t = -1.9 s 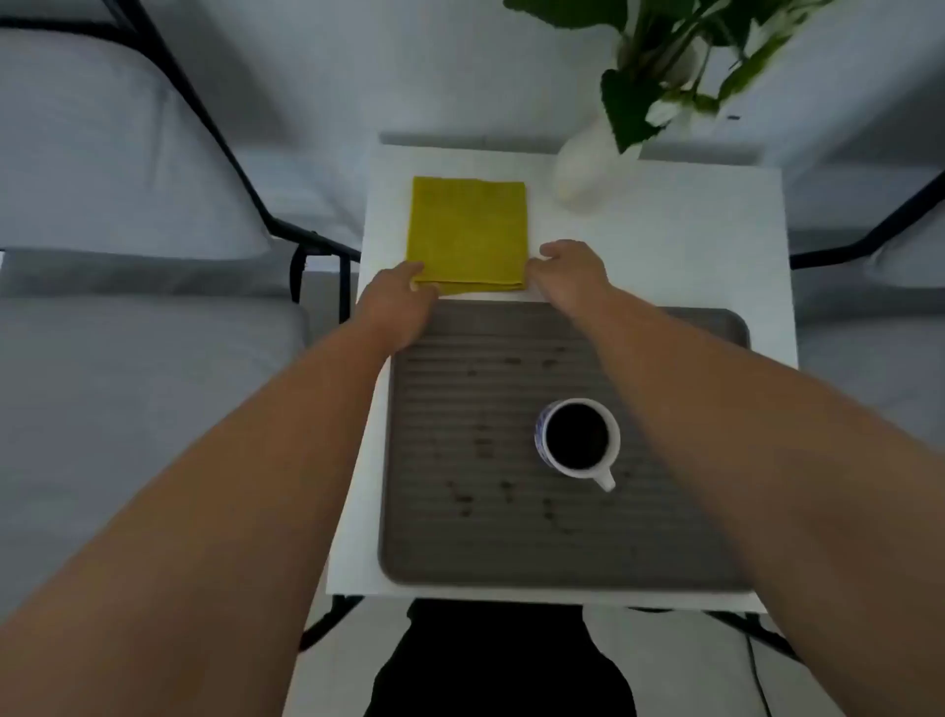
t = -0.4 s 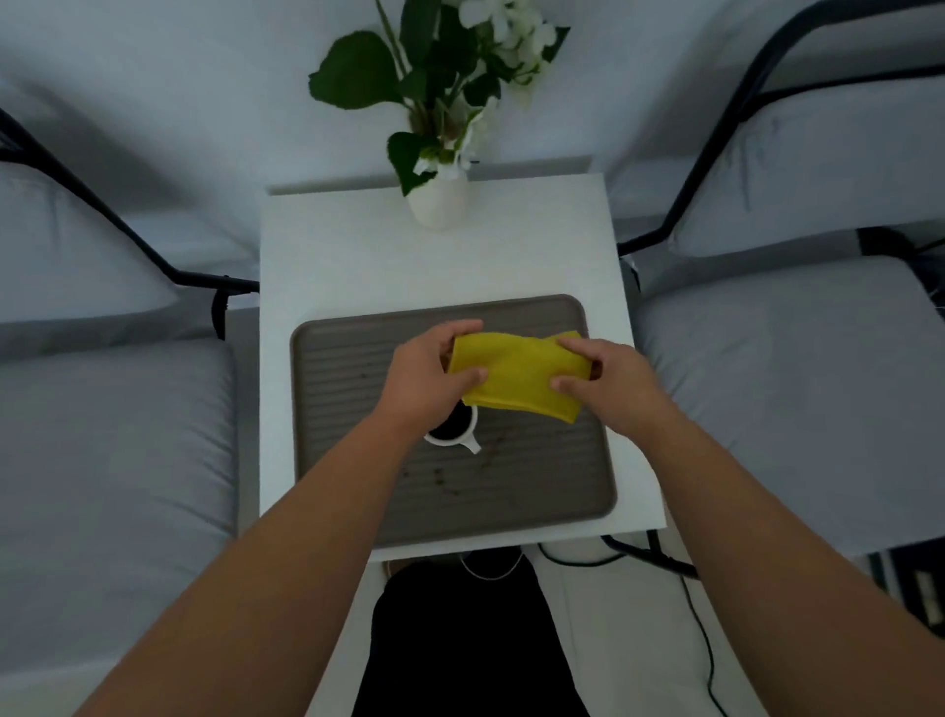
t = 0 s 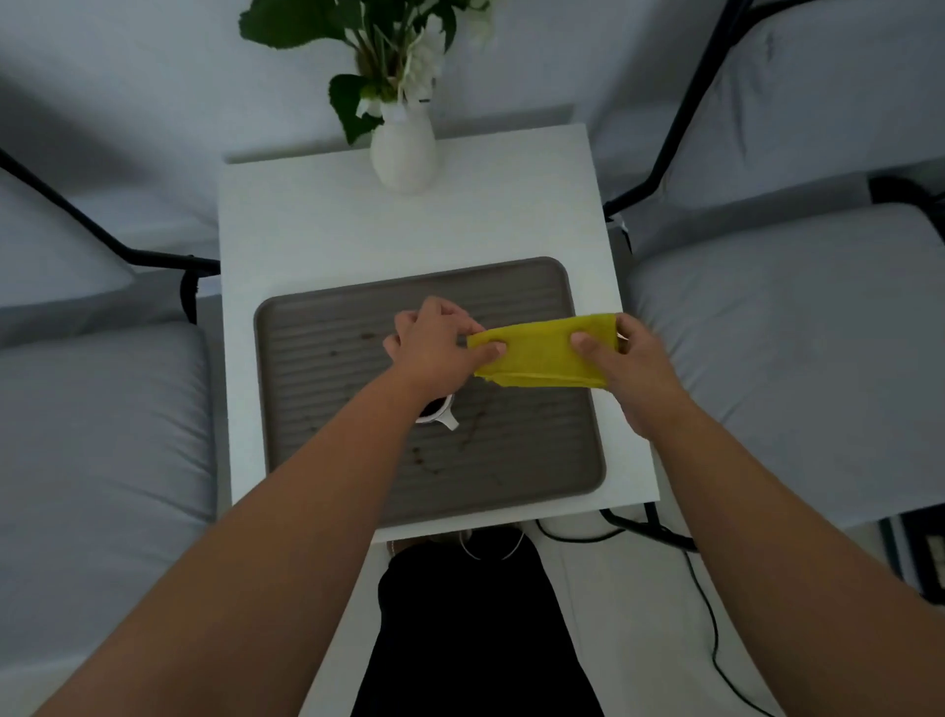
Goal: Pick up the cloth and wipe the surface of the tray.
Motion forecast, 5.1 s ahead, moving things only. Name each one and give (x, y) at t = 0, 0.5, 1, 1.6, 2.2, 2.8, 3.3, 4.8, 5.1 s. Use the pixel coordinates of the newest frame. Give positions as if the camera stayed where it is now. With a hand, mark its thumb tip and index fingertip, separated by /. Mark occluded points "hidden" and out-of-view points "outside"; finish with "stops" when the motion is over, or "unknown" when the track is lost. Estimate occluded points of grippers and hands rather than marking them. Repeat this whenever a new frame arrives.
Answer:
yellow cloth: (543, 352) (532, 328) (443, 311) (459, 352) (512, 332) (479, 320) (499, 369) (536, 430) (479, 435)
left hand: (505, 340)/(488, 335) (395, 331)/(386, 299) (270, 375)/(238, 341) (254, 387)/(237, 352) (256, 384)/(240, 348) (269, 372)/(254, 336) (269, 368)/(255, 333) (413, 509)/(297, 459) (413, 510)/(298, 458)
right hand: (572, 336)/(584, 332) (501, 330)/(539, 298) (433, 356)/(415, 321) (462, 390)/(437, 354) (511, 357)/(493, 327) (485, 349)/(456, 317) (497, 398)/(485, 358) (530, 465)/(520, 432) (480, 471)/(466, 445)

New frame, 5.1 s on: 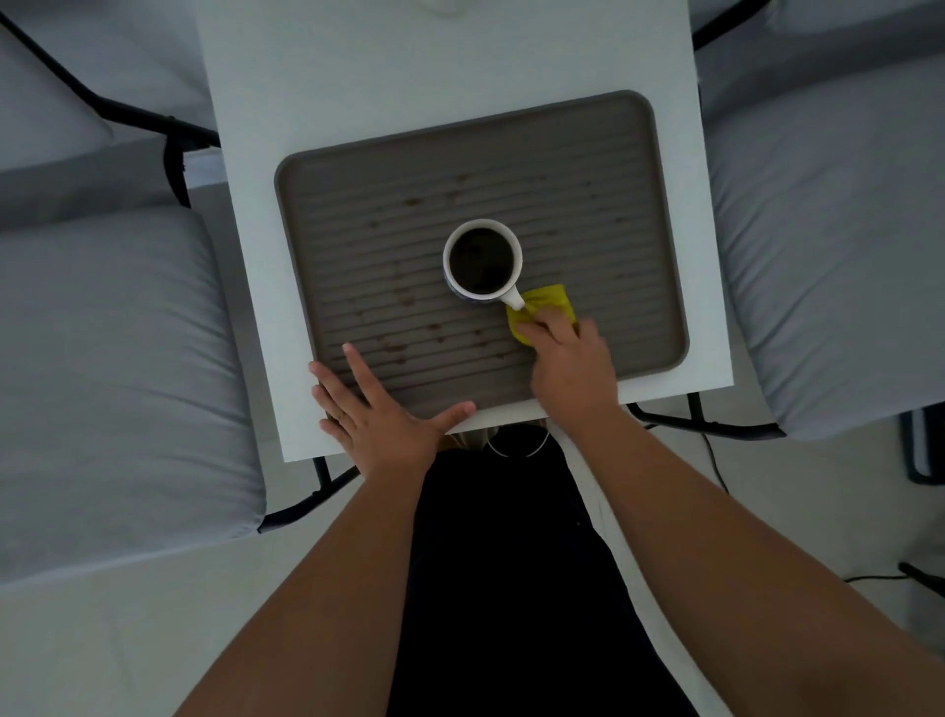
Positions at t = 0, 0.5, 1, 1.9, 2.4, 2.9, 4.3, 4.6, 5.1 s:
yellow cloth: (543, 319) (605, 279) (632, 280) (614, 291) (592, 256) (576, 259) (619, 239) (555, 245) (624, 224)
right hand: (549, 357)/(527, 333) (609, 312)/(584, 279) (629, 320)/(613, 282) (614, 334)/(596, 302) (590, 292)/(570, 264) (574, 312)/(560, 272) (623, 272)/(597, 261) (562, 261)/(552, 243) (633, 253)/(614, 230)

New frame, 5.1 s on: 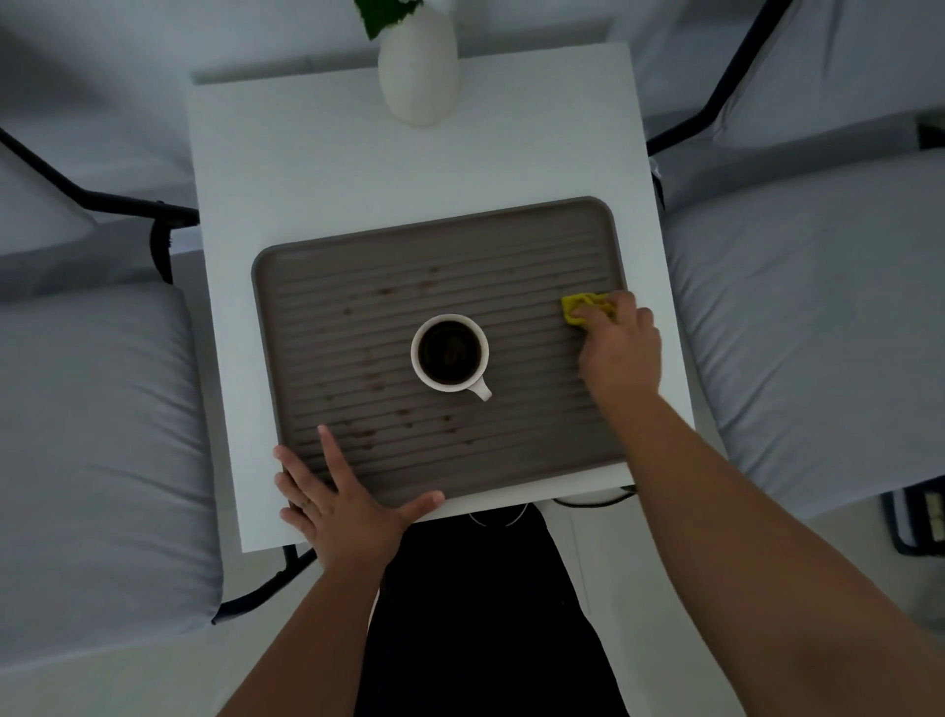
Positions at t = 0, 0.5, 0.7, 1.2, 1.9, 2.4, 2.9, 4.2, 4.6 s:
yellow cloth: (589, 315) (546, 348) (583, 323) (530, 327) (595, 305) (548, 296) (506, 290) (550, 360) (543, 406)
right hand: (598, 343)/(580, 320) (533, 346)/(525, 329) (581, 311)/(595, 269) (529, 317)/(527, 300) (603, 325)/(582, 286) (554, 298)/(533, 272) (513, 289)/(489, 265) (552, 356)/(540, 324) (521, 412)/(509, 392)

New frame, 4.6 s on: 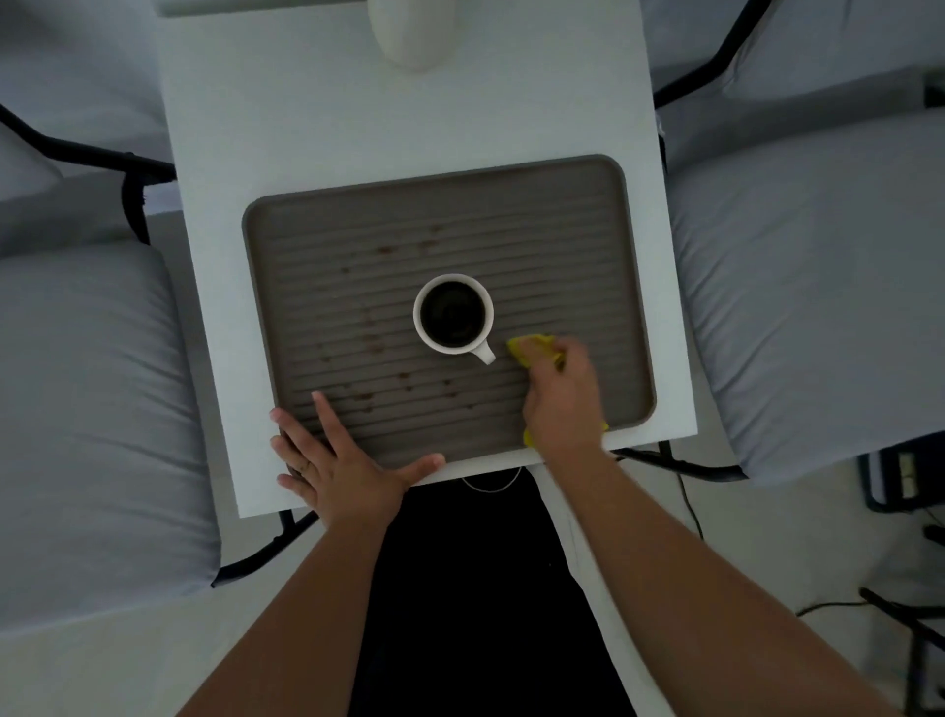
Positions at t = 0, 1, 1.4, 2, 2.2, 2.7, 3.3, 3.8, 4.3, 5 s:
yellow cloth: (543, 370) (428, 412) (421, 419) (432, 419) (432, 420) (470, 422) (436, 408) (387, 415) (350, 391) (348, 373)
left hand: (451, 454)/(314, 394) (385, 467)/(264, 407) (344, 466)/(265, 390) (292, 446)/(270, 392) (295, 448)/(273, 391) (296, 445)/(272, 393) (299, 448)/(274, 394) (299, 450)/(277, 391) (299, 450)/(276, 390) (298, 448)/(271, 385)
right hand: (521, 376)/(509, 356) (428, 437)/(394, 412) (415, 437)/(384, 420) (422, 445)/(400, 419) (427, 428)/(415, 403) (470, 422)/(460, 393) (424, 413)/(429, 372) (361, 441)/(362, 398) (348, 406)/(338, 366) (332, 372)/(339, 326)

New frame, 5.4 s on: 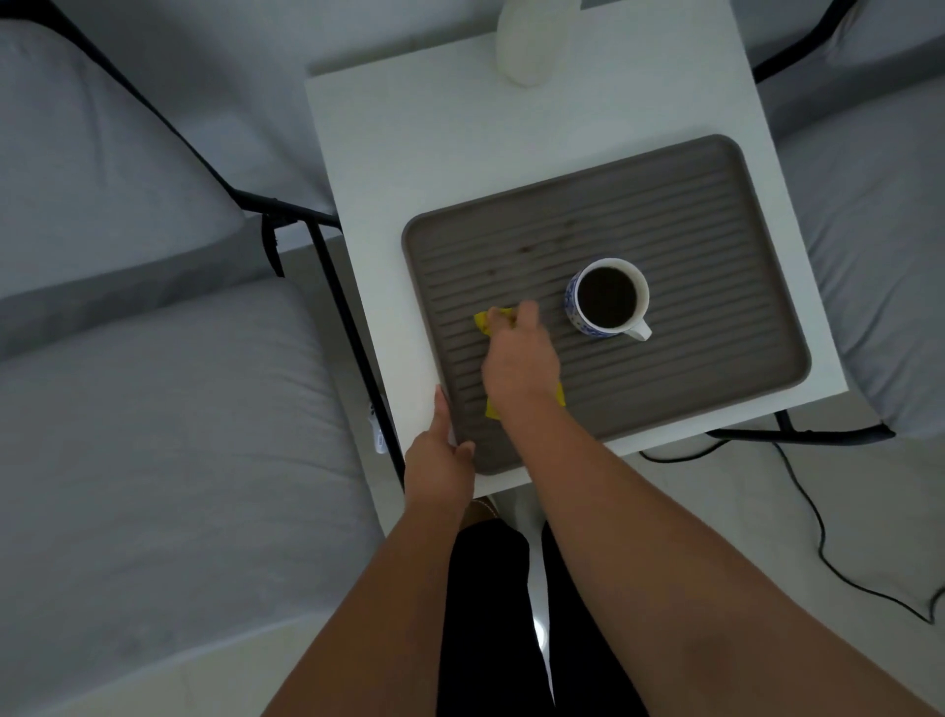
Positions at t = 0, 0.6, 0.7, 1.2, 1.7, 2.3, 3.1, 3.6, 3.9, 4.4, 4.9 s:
yellow cloth: (512, 347) (470, 349) (508, 334) (507, 308) (498, 294) (495, 356) (566, 244) (608, 237) (496, 283) (542, 255) (598, 241)
left hand: (466, 441)/(431, 385) (467, 441)/(432, 383) (467, 442)/(433, 384) (468, 441)/(433, 382) (465, 441)/(433, 380) (430, 332)/(409, 298) (415, 298)/(389, 270) stops
right hand: (498, 348)/(497, 307) (477, 345)/(459, 312) (512, 326)/(498, 290) (514, 298)/(503, 263) (494, 298)/(481, 257) (498, 358)/(484, 327) (574, 237)/(549, 241) (624, 240)/(599, 242) (489, 277)/(469, 275) (552, 255)/(530, 260) (604, 243)/(581, 247)

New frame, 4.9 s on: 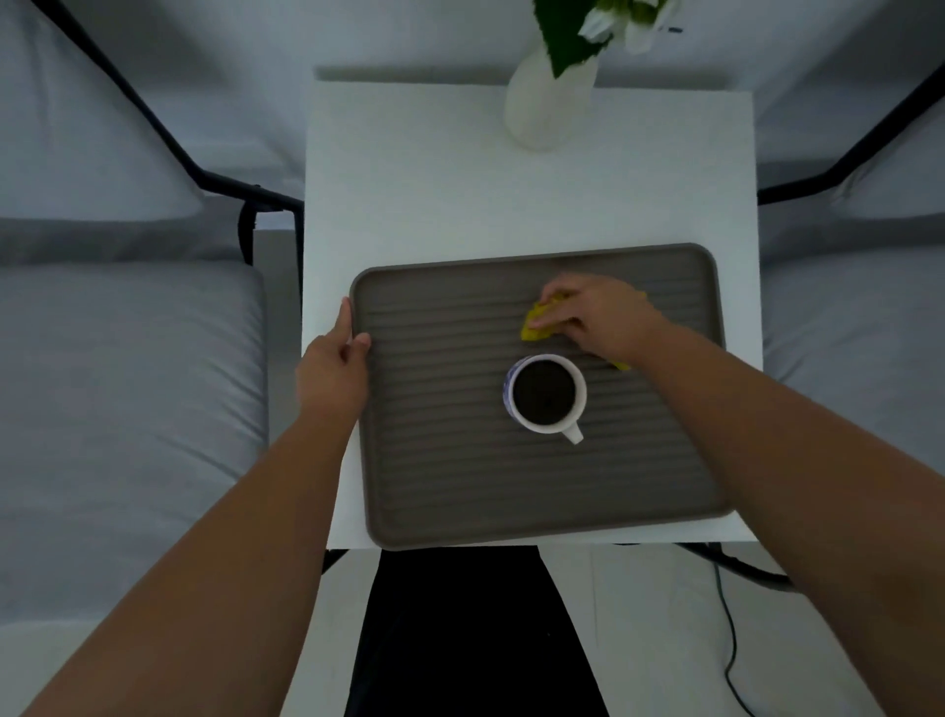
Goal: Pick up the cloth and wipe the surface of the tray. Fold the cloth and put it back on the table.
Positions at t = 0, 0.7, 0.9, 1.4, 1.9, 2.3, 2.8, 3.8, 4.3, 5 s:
yellow cloth: (555, 322) (659, 391) (646, 420) (640, 426) (649, 426) (642, 416) (710, 367) (525, 180) (417, 195) (428, 179)
left hand: (359, 332)/(343, 296) (377, 343)/(348, 298) (495, 457)/(484, 356) (570, 448)/(515, 334) (572, 458)/(505, 336) (613, 385)/(608, 337) (732, 388)/(702, 363) (447, 115)/(453, 132) (366, 106)/(363, 140) (383, 247)/(372, 204)
right hand: (561, 326)/(537, 324) (661, 368)/(657, 341) (652, 396)/(652, 367) (646, 407)/(648, 371) (648, 405)/(673, 367) (650, 394)/(656, 366) (739, 344)/(723, 330) (606, 119)/(610, 112) (462, 162)/(446, 155) (584, 220)/(573, 199)

